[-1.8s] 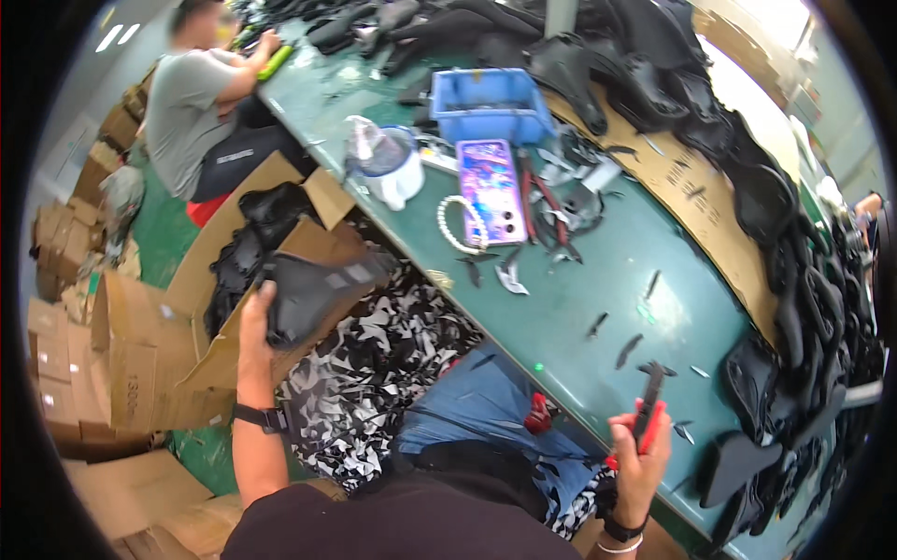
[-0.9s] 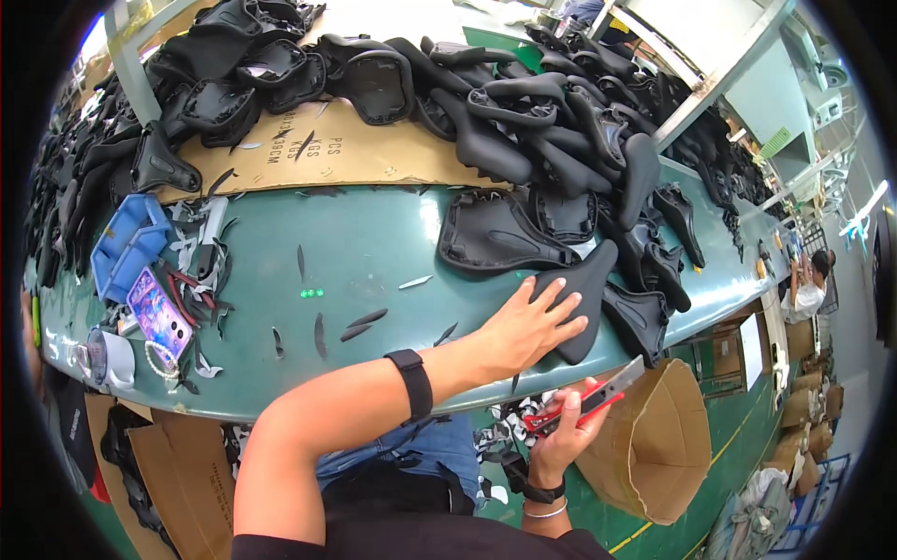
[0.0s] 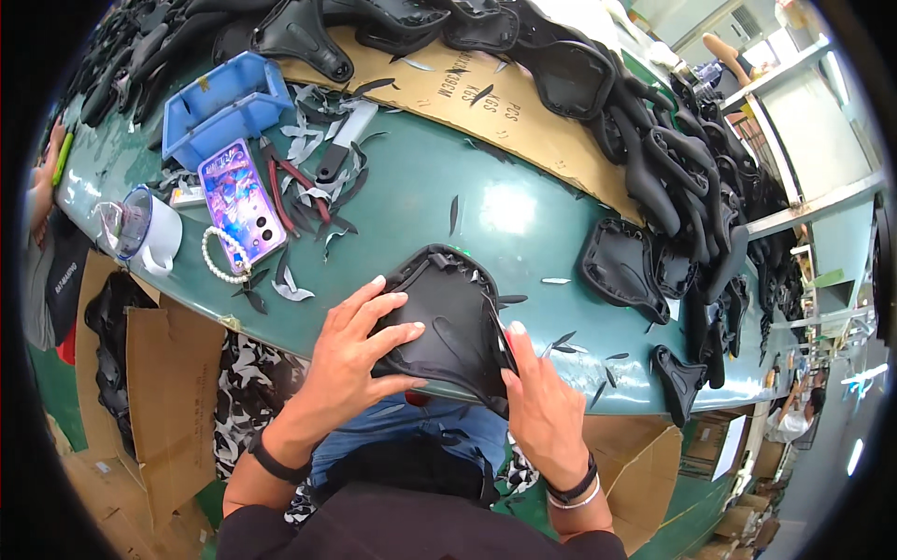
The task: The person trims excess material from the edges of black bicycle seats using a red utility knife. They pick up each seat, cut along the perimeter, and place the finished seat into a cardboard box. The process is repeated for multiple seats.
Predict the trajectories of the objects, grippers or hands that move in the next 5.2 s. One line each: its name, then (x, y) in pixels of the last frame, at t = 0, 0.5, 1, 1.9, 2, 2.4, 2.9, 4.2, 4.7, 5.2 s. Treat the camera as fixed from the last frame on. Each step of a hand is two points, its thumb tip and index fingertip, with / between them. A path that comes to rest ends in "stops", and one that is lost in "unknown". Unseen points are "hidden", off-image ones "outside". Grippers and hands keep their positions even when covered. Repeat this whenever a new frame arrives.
red utility knife: (506, 350) (531, 407) (538, 412) (558, 339) (601, 337) (651, 287) (524, 400) (501, 400) (493, 370) (531, 406)
black bicycle seat: (446, 322) (447, 323) (443, 322) (101, 403) hidden hidden hidden hidden hidden hidden
black bicycle seat: (621, 266) (621, 266) (621, 266) (621, 266) (621, 266) (618, 255) (479, 313) (417, 331) (413, 345) (430, 362)
left hand: (415, 386)/(418, 332) (414, 382)/(407, 337) (409, 382)/(403, 337) (131, 406)/(139, 396) (141, 385)/(146, 379) (340, 344)/(334, 342) (437, 378)/(447, 328) (388, 391)/(370, 355) (378, 395)/(357, 359) (380, 420)/(370, 383)
right hand: (507, 382)/(520, 332) (525, 434)/(526, 385) (554, 439)/(524, 395) (550, 361)/(559, 332) (580, 347)/(594, 324) (636, 305)/(651, 286) (523, 406)/(539, 374) (481, 432)/(487, 390) (493, 400)/(508, 352) (506, 423)/(532, 377)

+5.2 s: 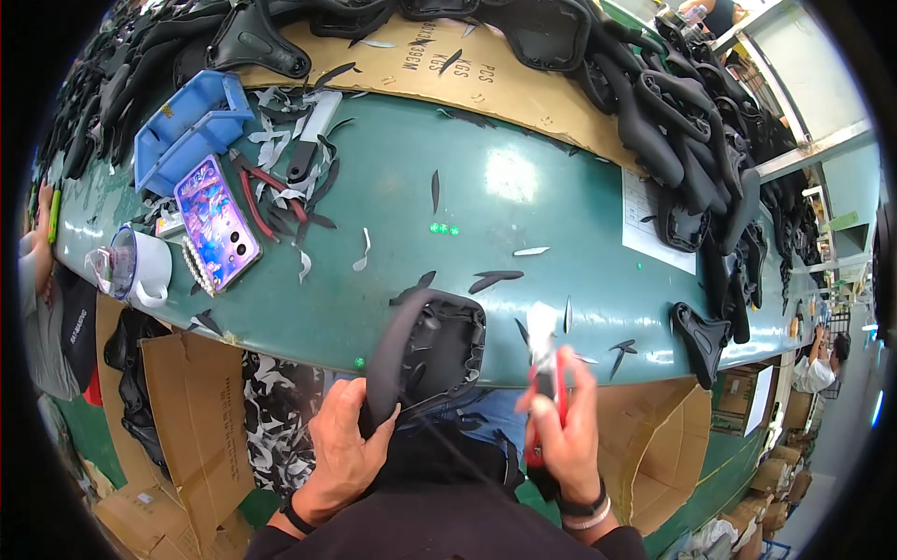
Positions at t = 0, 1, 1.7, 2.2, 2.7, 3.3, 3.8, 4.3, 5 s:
red utility knife: (544, 385) (531, 230) (511, 301) (532, 287) (611, 299) (598, 321) (604, 315) (590, 333) (548, 356)
black bicycle seat: (425, 354) (399, 348) (437, 317) (452, 358) outside outside hidden hidden hidden
black bicycle seat: (544, 31) (544, 31) (544, 31) (544, 31) (552, 36) outside outside (470, 306) (495, 300)
left hand: (390, 416)/(372, 380) (483, 419)/(464, 424) (466, 282)/(457, 294) (433, 291)/(417, 285) (552, 17)/outside outside outside (440, 276)/(417, 249) (470, 362)/(476, 319)
right hand: (519, 405)/(542, 353) (504, 276)/(515, 237) (543, 351)/(529, 295) (515, 325)/(545, 272) (611, 304)/(606, 294) (608, 306)/(581, 315) (616, 308)/(588, 308) (583, 352)/(598, 315) (540, 404)/(558, 350)

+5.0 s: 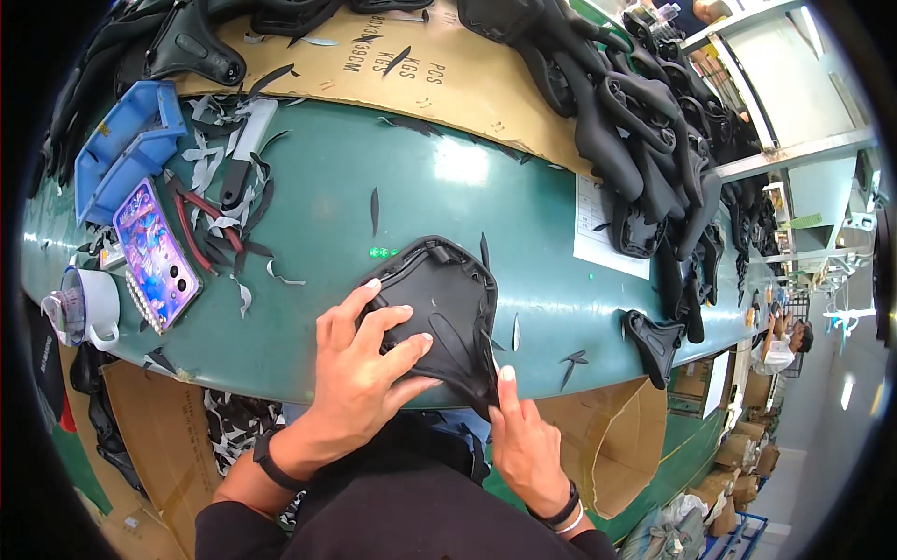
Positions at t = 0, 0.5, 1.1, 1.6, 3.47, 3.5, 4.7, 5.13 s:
red utility knife: (498, 372) (460, 368) (567, 368) (553, 329) (548, 404) (549, 400) (528, 333) (533, 349)
black bicycle seat: (442, 315) (434, 311) (438, 317) outside hidden hidden hidden hidden
black bicycle seat: (498, 15) (498, 15) (498, 15) (498, 15) (441, 323) (444, 322) outside (354, 10)
black bicycle seat: (559, 15) (559, 15) (559, 15) (559, 15) (559, 15) (559, 15) (559, 15) (535, 24)
left hand: (419, 384)/(422, 345) (404, 374)/(394, 319) (393, 332)/(372, 285) outside (418, 386)/(411, 338) (418, 386)/(410, 336) outside outside
right hand: (492, 418)/(507, 368) (488, 410)/(478, 369) (537, 395)/(555, 354) (548, 335)/(552, 314) (538, 434)/(544, 395) (534, 428)/(539, 390) (534, 347)/(540, 321) (532, 366)/(526, 345)

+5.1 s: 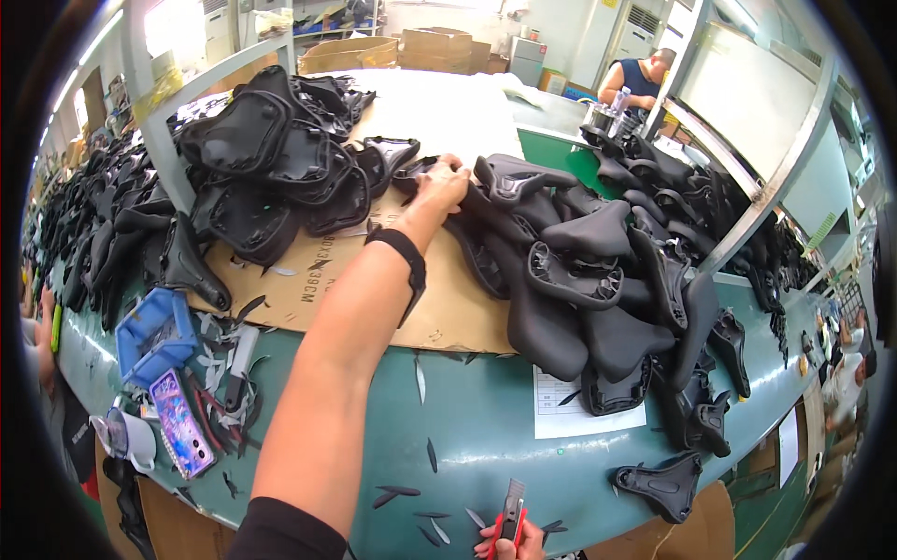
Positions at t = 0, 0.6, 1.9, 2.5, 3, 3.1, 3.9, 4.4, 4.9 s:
red utility knife: (509, 521) (518, 518) (418, 535) (447, 537) (485, 517) (486, 515) (489, 519) (512, 525) (519, 526)
black bicycle seat: (474, 203) (384, 472) (387, 493) (376, 497) (246, 128) (246, 128) (246, 128) (246, 128) hidden
glossy black bicycle seat: (541, 319) (541, 319) (541, 319) (541, 319) (541, 319) (541, 319) (543, 331) (544, 308) (377, 488)
left hand: (468, 170)/(457, 166) (360, 478)/(347, 472) (368, 532)/(359, 499) (354, 513)/(330, 475) (294, 155)/(294, 153) (422, 191)/(409, 182) (517, 333)/(506, 293) (497, 335)/(496, 292) (301, 467)/(323, 475)
right hand: (503, 536)/(505, 517) (513, 529)/(525, 504) outside/(422, 535) outside/(461, 526) (482, 531)/(485, 511) (484, 529)/(486, 511) (484, 534)/(489, 510) (507, 541)/(508, 516) (511, 542)/(521, 518)

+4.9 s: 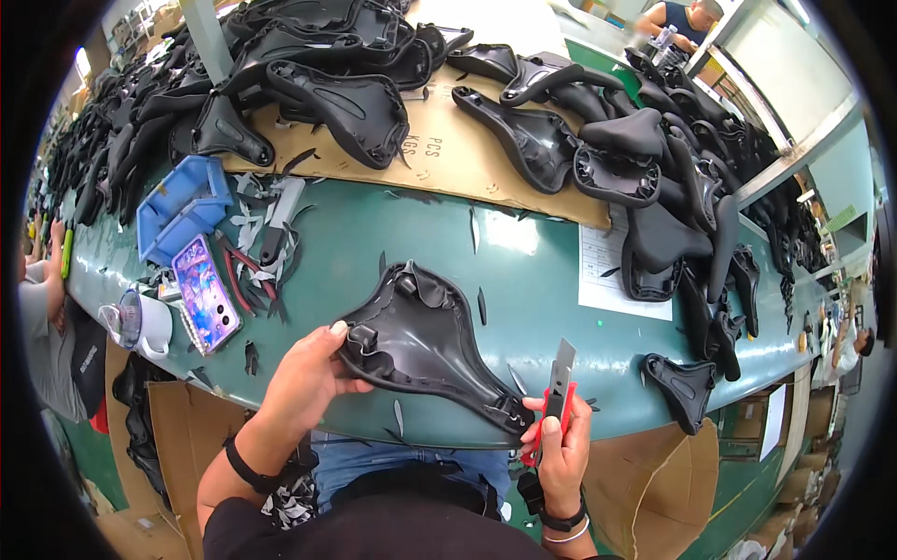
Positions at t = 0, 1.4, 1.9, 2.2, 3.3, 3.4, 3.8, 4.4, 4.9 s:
red utility knife: (555, 399) (580, 388) (505, 385) (515, 374) (542, 398) (533, 408) (537, 424) (502, 424) (585, 403)
glossy black bicycle seat: (421, 343) (442, 143) stops
black bicycle seat: (549, 78) (469, 309) (414, 412) (442, 443) (464, 364) (458, 362) (464, 357) (456, 352) (477, 342)
left hand: (339, 324)/(361, 334) (387, 346)/(410, 275) (349, 379)/(391, 347) (385, 430)/(451, 381) (430, 418)/(435, 374) (431, 423)/(434, 383) (439, 421)/(437, 383) (430, 411)/(415, 372) (471, 398)/(456, 358)
right hand: (548, 416)/(556, 392) (566, 398)/(573, 379) (495, 406)/(505, 377) (504, 395)/(516, 369) (536, 425)/(558, 381) (532, 431)/(550, 388) (548, 470)/(546, 424) (530, 449)/(496, 414) (538, 446)/(601, 383)

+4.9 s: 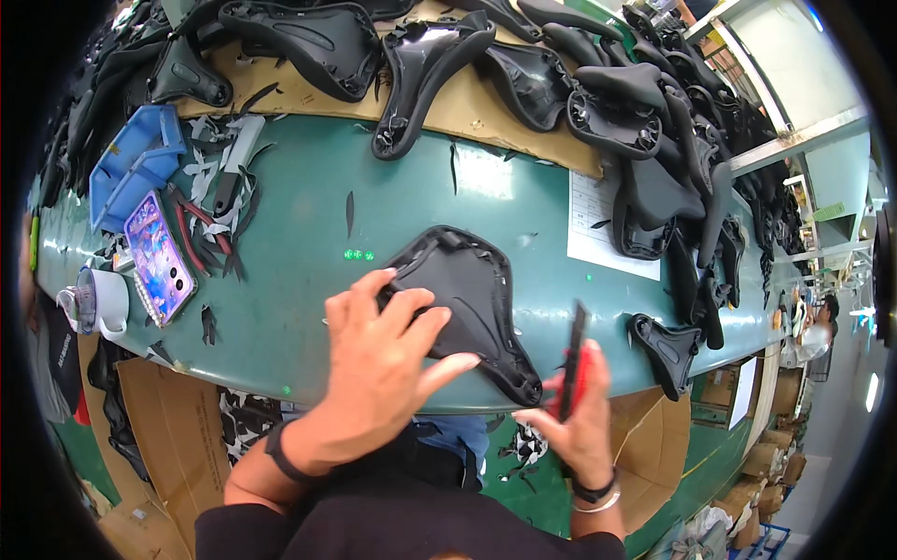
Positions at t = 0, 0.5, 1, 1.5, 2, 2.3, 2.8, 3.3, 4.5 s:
red utility knife: (573, 368) (536, 357) (541, 346) (544, 342) (540, 340) (538, 339) (527, 350) (489, 353) (519, 364)
black bicycle seat: (460, 301) (449, 301) (327, 11) outside outside hidden hidden hidden hidden
black bicycle seat: (484, 2) (484, 2) (484, 2) (496, 16) outside (496, 106) (413, 297) (416, 291) (272, 69)
left hand: (452, 362)/(435, 318) (486, 434)/(472, 423) (321, 50)/(324, 72) outside outside (485, 119)/(445, 96) (388, 400)/(389, 365) (393, 356)/(392, 315) (246, 97)/(263, 83)
right hand: (522, 412)/(591, 347) (483, 391)/(568, 333) (503, 367)/(533, 336) (514, 356)/(517, 356) (509, 356)/(516, 350) (525, 350)/(532, 329) (517, 375)/(544, 330) (484, 387)/(498, 334) (517, 366)/(507, 354)

